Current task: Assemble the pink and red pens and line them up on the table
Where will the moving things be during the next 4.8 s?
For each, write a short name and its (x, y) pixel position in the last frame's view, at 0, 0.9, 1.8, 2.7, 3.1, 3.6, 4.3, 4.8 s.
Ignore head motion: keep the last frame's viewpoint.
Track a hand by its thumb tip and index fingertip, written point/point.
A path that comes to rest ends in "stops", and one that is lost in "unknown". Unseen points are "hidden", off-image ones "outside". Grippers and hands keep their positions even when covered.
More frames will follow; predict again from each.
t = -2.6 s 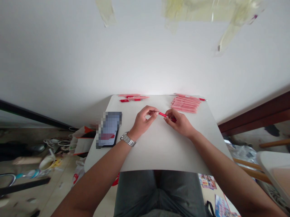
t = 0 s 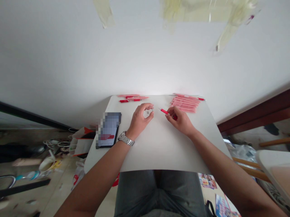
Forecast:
left hand: (152, 113)/(153, 106) (149, 113)/(151, 109) (149, 115)/(150, 111) (145, 109)/(146, 106) (145, 108)/(147, 105) (154, 111)/(154, 109) (158, 114)/(157, 112) (158, 113)/(157, 113)

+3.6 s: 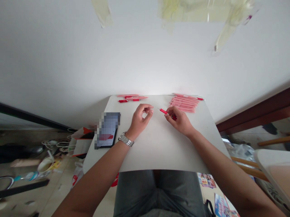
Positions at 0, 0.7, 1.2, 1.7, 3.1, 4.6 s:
clear pen barrel with red clip: (169, 115) (167, 117) (167, 117) (167, 117) (168, 116) (167, 121)
red rubber pen grip: (164, 112) (161, 114) (161, 114) (161, 114) (162, 113) (161, 119)
red ink refill: hidden hidden (161, 114) (160, 113) (148, 108) (155, 116)
left hand: (153, 111)/(153, 108) (157, 114)/(156, 112) (157, 113)/(156, 113) (157, 113)/(156, 112) (140, 104)/(140, 105) (153, 109)/(152, 111)
right hand: (165, 116)/(168, 115) (164, 119)/(165, 116) (164, 119)/(165, 117) (164, 119)/(165, 117) (166, 118)/(166, 117) (160, 123)/(163, 125)

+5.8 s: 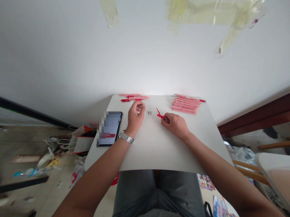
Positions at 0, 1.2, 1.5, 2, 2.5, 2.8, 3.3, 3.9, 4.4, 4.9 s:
clear pen barrel with red clip: (167, 119) (163, 124) (163, 124) (161, 125) (161, 125) (161, 125) (162, 124) (167, 119) stops
red rubber pen grip: (161, 116) (157, 122) (156, 123) (155, 125) (155, 125) (155, 125) (156, 124) (161, 115) stops
red ink refill: (159, 113) (154, 117) (154, 117) (153, 118) (154, 115) stops
left hand: (145, 105)/(145, 106) (145, 105)/(145, 106) (145, 105)/(145, 107) (145, 105)/(145, 107) (145, 105)/(145, 107) (145, 105)/(145, 106) (145, 105)/(145, 107) (148, 106)/(148, 107) (158, 115)/(158, 111) (159, 114)/(158, 112)
right hand: (164, 120)/(167, 123) (158, 126)/(157, 123) (158, 126)/(156, 123) (161, 128)/(154, 121) (159, 126)/(154, 121) (159, 126)/(153, 121) (160, 125)/(155, 120) (162, 119)/(161, 117) (164, 119)/(160, 116) (165, 118)/(161, 118)

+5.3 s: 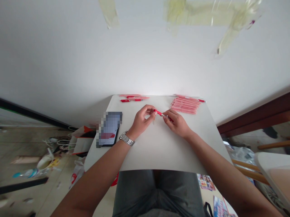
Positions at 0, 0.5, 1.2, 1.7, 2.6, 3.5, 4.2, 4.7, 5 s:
red rubber pen grip: (158, 112) (154, 110) (159, 118) (161, 115) (157, 113) (155, 113) (157, 114) stops
right hand: (164, 118)/(162, 118) (166, 116)/(164, 116) (161, 123)/(159, 114) (163, 120)/(161, 113) (165, 117)/(162, 112) (165, 117)/(162, 112) (166, 116)/(162, 114) (165, 117)/(163, 116) (166, 120)/(160, 118)

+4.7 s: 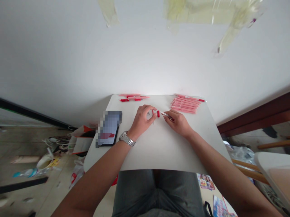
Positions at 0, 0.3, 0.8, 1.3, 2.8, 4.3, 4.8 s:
right hand: (165, 117)/(162, 116) (165, 120)/(160, 117) (166, 119)/(161, 117) (166, 118)/(162, 116) (165, 117)/(162, 119) (166, 117)/(162, 124) (164, 117)/(164, 123)

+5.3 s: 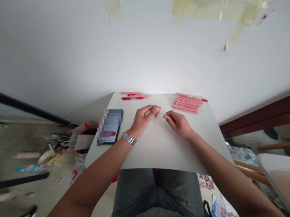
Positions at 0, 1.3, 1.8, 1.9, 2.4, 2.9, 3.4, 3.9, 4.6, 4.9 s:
clear pen barrel with red clip: (166, 115) (167, 114) (167, 113) (167, 113) (168, 114) (168, 114) (168, 115) (168, 114) (172, 116) (172, 117)
right hand: (165, 117)/(165, 119) (167, 115)/(165, 117) (169, 114)/(165, 115) (167, 115)/(165, 115) (166, 116)/(166, 113) (166, 116)/(166, 115) (165, 117)/(167, 114) (167, 115)/(164, 115) (166, 118)/(166, 112) (163, 123)/(163, 111)

